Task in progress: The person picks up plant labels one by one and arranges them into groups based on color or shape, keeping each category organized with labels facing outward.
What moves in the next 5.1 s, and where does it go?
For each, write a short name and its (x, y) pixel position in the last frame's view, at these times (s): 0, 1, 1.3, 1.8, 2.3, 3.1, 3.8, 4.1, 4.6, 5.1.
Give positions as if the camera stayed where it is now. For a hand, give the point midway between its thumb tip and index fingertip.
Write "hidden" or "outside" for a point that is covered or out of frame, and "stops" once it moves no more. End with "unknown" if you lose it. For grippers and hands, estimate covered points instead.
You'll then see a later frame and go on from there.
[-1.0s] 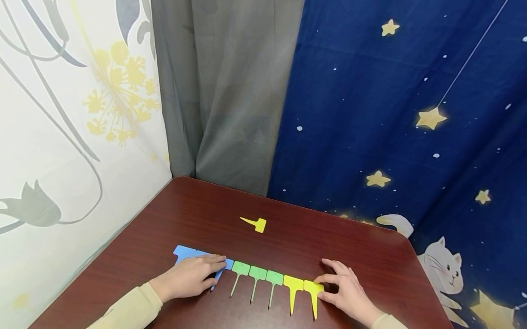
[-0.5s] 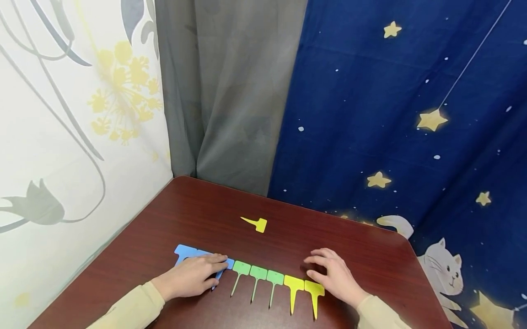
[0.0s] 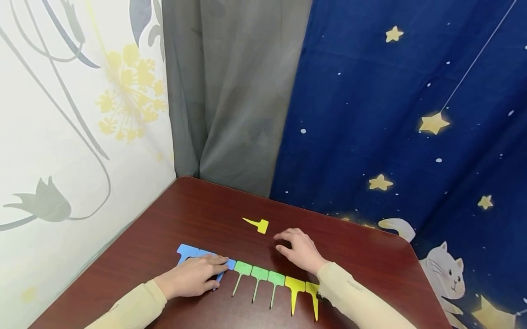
yellow T-shaped plant label: (261, 226) (260, 227) (258, 226) (260, 229) (262, 229) (263, 229) (271, 232) (278, 233) (293, 239) (315, 253)
right hand: (270, 243) (260, 232) (257, 230) (260, 231) (255, 230) (256, 230) (268, 230) (275, 231) (292, 238) (313, 255)

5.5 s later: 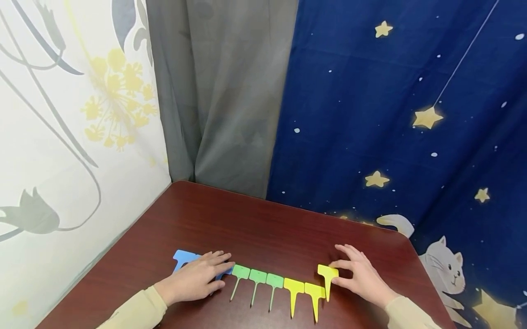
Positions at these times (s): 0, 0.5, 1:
yellow T-shaped plant label: (328, 275) (337, 294) (336, 297)
right hand: (325, 276) (333, 294) (334, 298)

